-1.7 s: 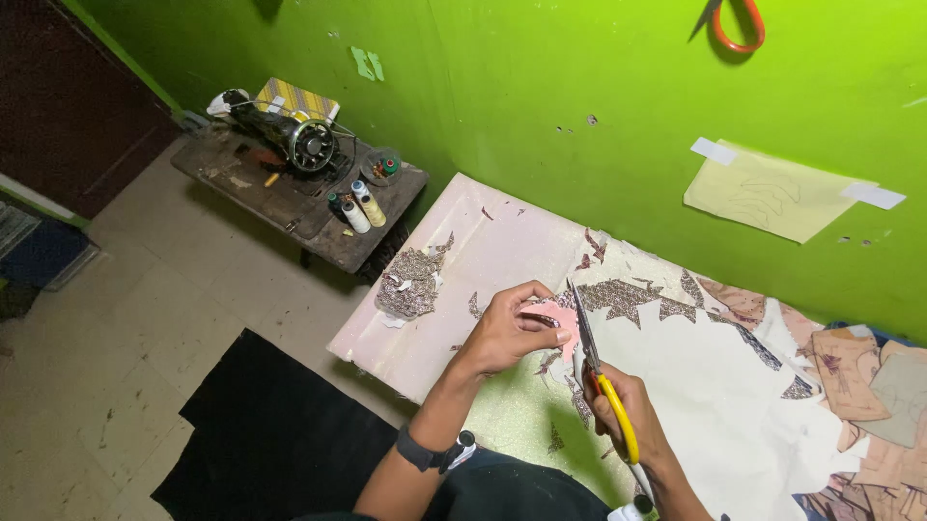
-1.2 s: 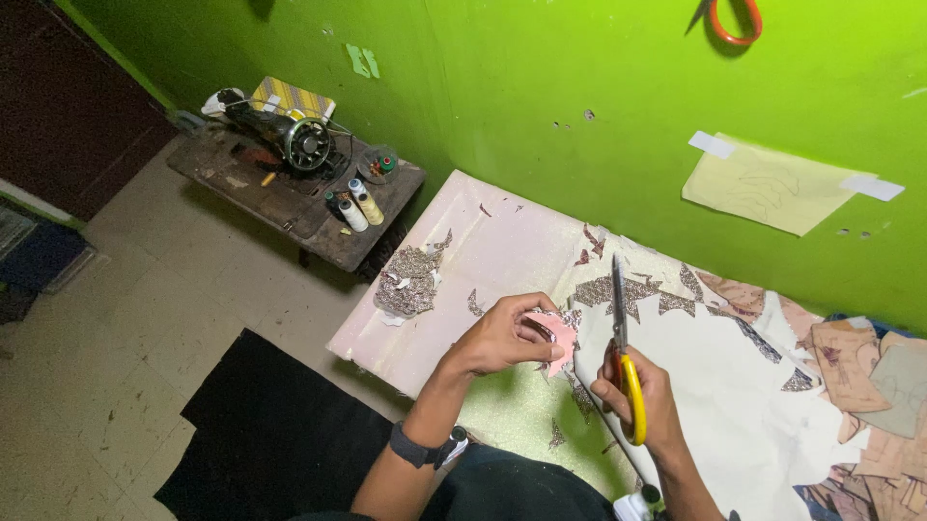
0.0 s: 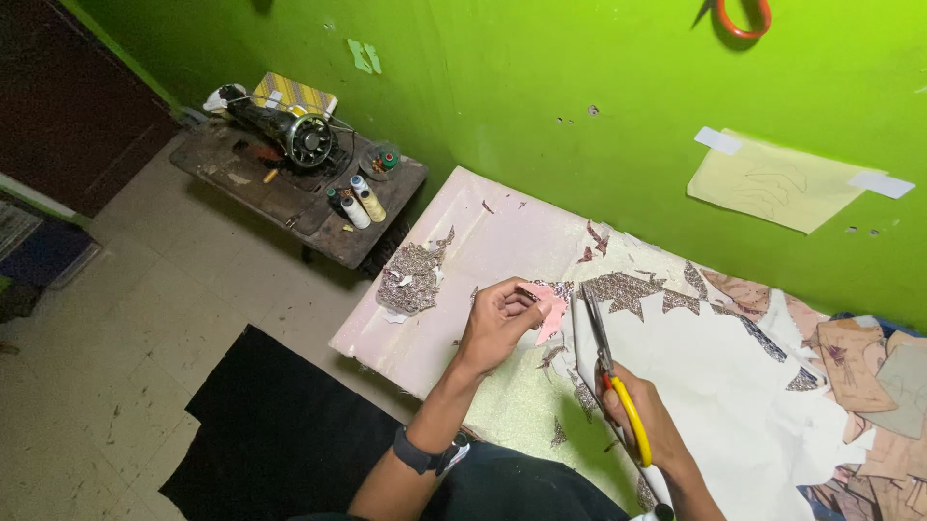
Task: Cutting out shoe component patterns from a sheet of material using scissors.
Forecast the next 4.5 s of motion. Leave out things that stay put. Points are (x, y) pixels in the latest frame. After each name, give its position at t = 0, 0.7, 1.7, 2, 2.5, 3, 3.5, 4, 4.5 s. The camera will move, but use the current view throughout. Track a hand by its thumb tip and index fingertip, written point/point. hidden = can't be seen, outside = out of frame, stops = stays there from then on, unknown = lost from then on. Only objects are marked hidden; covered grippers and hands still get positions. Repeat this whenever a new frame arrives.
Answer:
scissors with yellow and red handles: (607, 368) (594, 378) (597, 384) (596, 385) (595, 378) (593, 383) (583, 392) (567, 390) (543, 396)
small pink pattern template: (552, 310) (558, 321) (553, 329) (553, 333) (563, 332) (554, 341) (542, 356) (517, 371) (441, 354)
small patterned cut-out piece: hidden hidden hidden hidden hidden hidden (537, 337) (512, 351) (435, 343)
left hand: (545, 310)/(548, 300) (554, 321)/(556, 314) (546, 328)/(545, 323) (548, 331)/(547, 326) (561, 331)/(564, 323) (550, 342)/(552, 330) (538, 356)/(533, 353) (517, 369)/(512, 365) (440, 354)/(434, 349)
right hand: (603, 387)/(604, 395) (608, 396)/(593, 412) (606, 409)/(603, 415) (606, 409)/(603, 415) (602, 401)/(595, 412) (597, 409)/(596, 415) (593, 420)/(588, 422) (558, 413)/(579, 402) (543, 414)/(562, 401)

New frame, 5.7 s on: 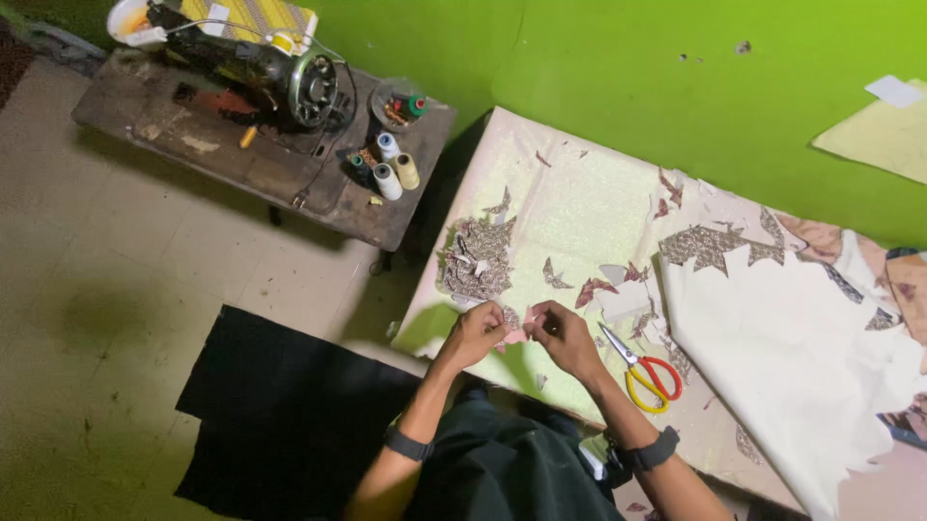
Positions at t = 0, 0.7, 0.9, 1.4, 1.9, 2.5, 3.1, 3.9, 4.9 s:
scissors with yellow and red handles: (637, 365) (637, 365) (637, 365) (637, 365) (637, 365) (637, 365) (653, 358) (647, 360) (811, 479)
small pink pattern template: (517, 330) (507, 305) (508, 280) (562, 287) (611, 294) (642, 353) (674, 341) (678, 398) (798, 519)
small patterned cut-out piece: (508, 318) (501, 314) (493, 287) (479, 261) hidden hidden hidden hidden hidden
left hand: (507, 329)/(500, 326) (502, 309)/(500, 304) (482, 285)/(479, 281) (452, 233)/(444, 226) (504, 247)/(503, 245) (640, 352)/(635, 342) (671, 345)/(664, 344) (674, 409)/(662, 397) (793, 513)/(783, 500)
right hand: (528, 326)/(534, 318) (507, 304)/(511, 307) (508, 279)/(513, 286) (516, 248)/(527, 235) (603, 303)/(602, 299) (658, 358)/(661, 354) (695, 380)/(693, 362) (678, 402)/(685, 392) outside/(825, 512)

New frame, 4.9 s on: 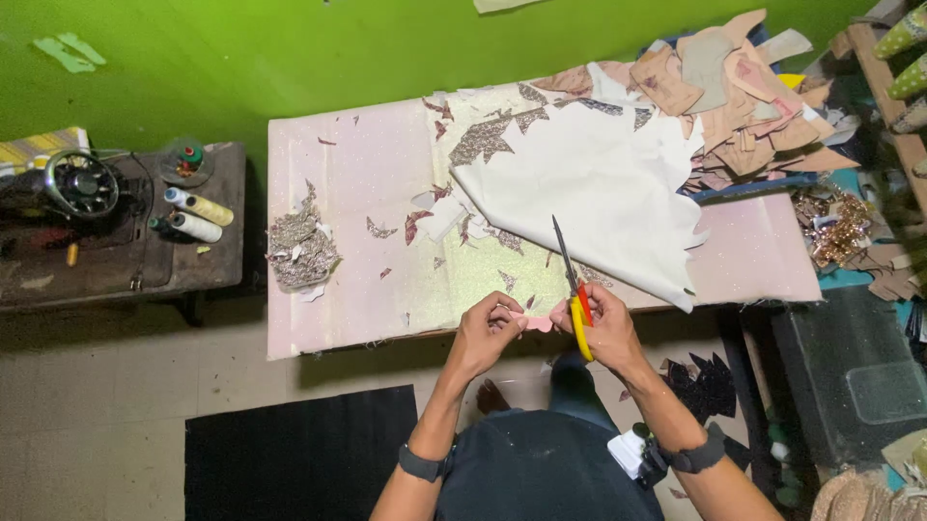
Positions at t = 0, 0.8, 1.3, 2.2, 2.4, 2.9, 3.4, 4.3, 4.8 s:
scissors with yellow and red handles: (575, 288) (697, 194) (709, 161) (673, 168) (676, 168) (684, 182) (691, 185) (683, 173) (646, 160)
small pink pattern template: (537, 323) (674, 215) (672, 183) (642, 190) (644, 190) (650, 201) (658, 201) (650, 195) (614, 191)
large patterned sheet with white backing: (587, 188) (587, 188) (587, 188) (579, 188) (582, 186) (587, 184) (585, 190) (606, 60) (540, 126)
left hand: (523, 320)/(518, 315) (658, 210)/(645, 203) (609, 137)/(599, 140) (578, 137)/(565, 114) (580, 135)/(558, 108) (579, 108)/(564, 107) (561, 117)/(557, 110) (562, 64)/(536, 60) (498, 172)/(477, 159)
right hand: (554, 317)/(564, 306) (689, 215)/(698, 205) (693, 179)/(702, 172) (671, 185)/(671, 175) (673, 185)/(674, 175) (678, 201)/(682, 190) (684, 200)/(687, 193) (672, 191)/(675, 181) (630, 186)/(632, 170)

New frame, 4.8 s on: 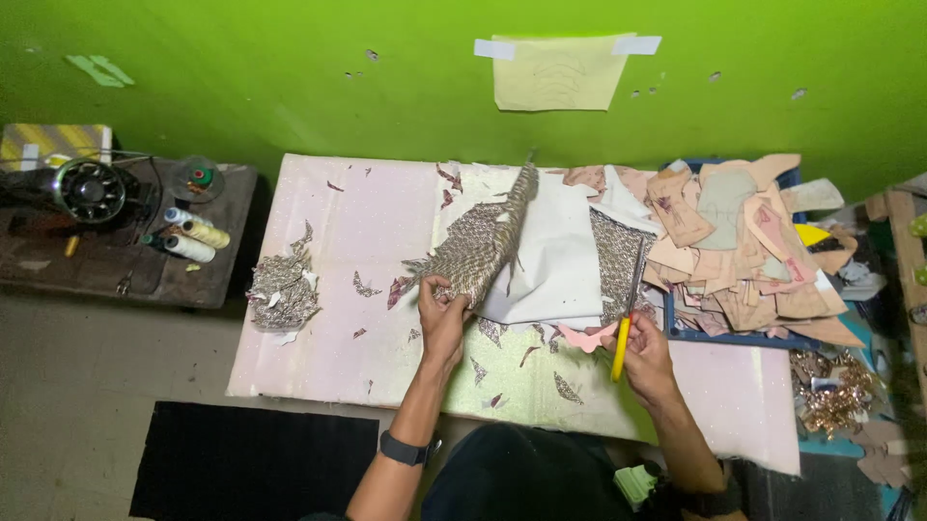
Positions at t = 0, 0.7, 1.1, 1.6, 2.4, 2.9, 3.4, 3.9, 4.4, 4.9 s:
scissors with yellow and red handles: (629, 311) (602, 276) (592, 277) (620, 256) (674, 273) (676, 271) (667, 228) (551, 253) (613, 258) (613, 252)
small pink pattern template: (587, 339) (576, 324) hidden hidden (616, 337) (613, 321) (601, 277) (513, 326) (570, 318) (555, 298)
large patterned sheet with white backing: (524, 253) (534, 255) (543, 246) (557, 241) (563, 223) (554, 229) (543, 237) (516, 246) stops
left hand: (468, 299)/(449, 281) (452, 305)/(447, 280) (473, 286)/(474, 267) (489, 243)/(478, 234) (600, 209)/(579, 206) (602, 212)/(586, 211) (483, 255)/(482, 257) (504, 270)/(522, 284) (499, 271)/(506, 273) (514, 290)/(525, 283)
right hand: (603, 339)/(610, 321) (584, 316)/(588, 302) (579, 303)/(579, 289) (595, 298)/(597, 279) (621, 329)/(639, 298) (628, 313)/(647, 292) (614, 267)/(633, 250) (519, 310)/(533, 286) (579, 305)/(593, 285) (578, 288)/(593, 277)

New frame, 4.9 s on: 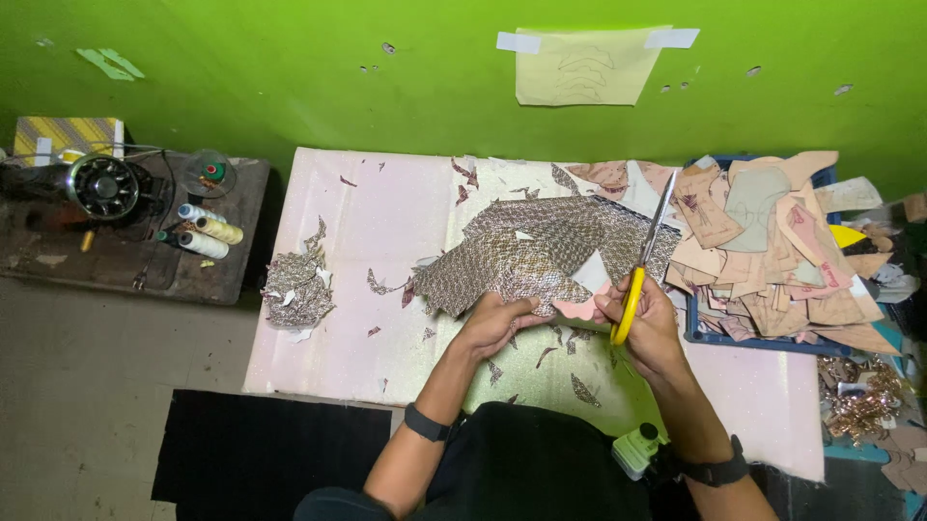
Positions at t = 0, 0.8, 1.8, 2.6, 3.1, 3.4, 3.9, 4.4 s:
scissors with yellow and red handles: (640, 263) (590, 265) (584, 266) (618, 336) (611, 367) (597, 357) (583, 334) (582, 333)
small pink pattern template: (578, 308) (543, 309) (541, 312) (537, 299) (534, 296) (536, 292) (546, 294) (551, 292)
left hand: (536, 299)/(547, 292) (537, 320)/(542, 297) (537, 311)/(537, 300) (530, 302)/(532, 296) (526, 300)/(527, 302) (525, 298)/(512, 312) (538, 297)/(542, 295) (542, 296)/(544, 299)
right hand: (602, 300)/(618, 288) (564, 303)/(577, 286) (574, 298)/(583, 284) (625, 349)/(607, 371) (622, 376)/(613, 411) (608, 363)/(593, 396) (591, 341)/(572, 367) (588, 341)/(569, 366)

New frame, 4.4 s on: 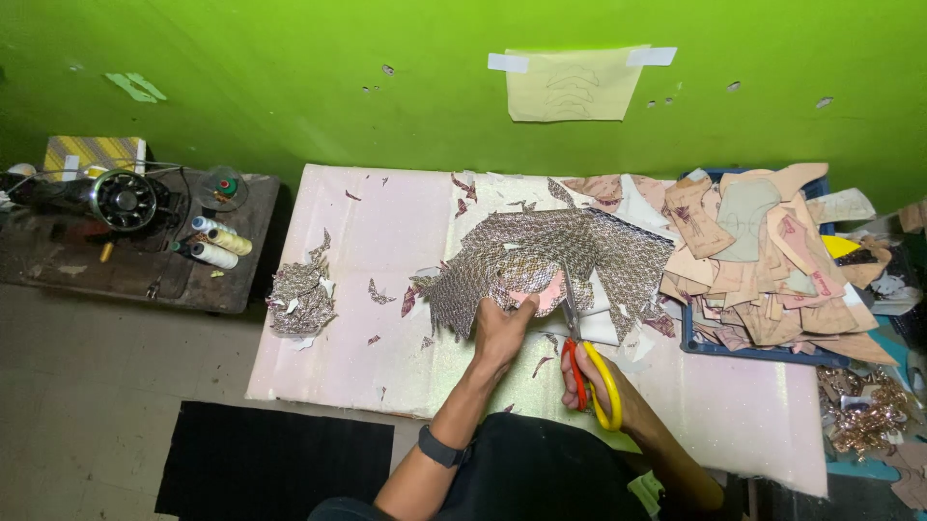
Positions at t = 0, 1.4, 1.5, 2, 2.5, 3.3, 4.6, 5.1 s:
left hand: (535, 299)/(538, 302) (543, 297)/(535, 281) (542, 298)/(537, 287) (538, 297)/(534, 287) (545, 302)/(547, 305) (533, 297)/(533, 291) (528, 300)/(528, 292) (525, 307)/(516, 283)
right hand: (582, 345)/(564, 370) (586, 345)/(560, 369) (584, 345)/(560, 371) (583, 347)/(558, 373) (584, 344)/(563, 373) (580, 348)/(575, 382) stops

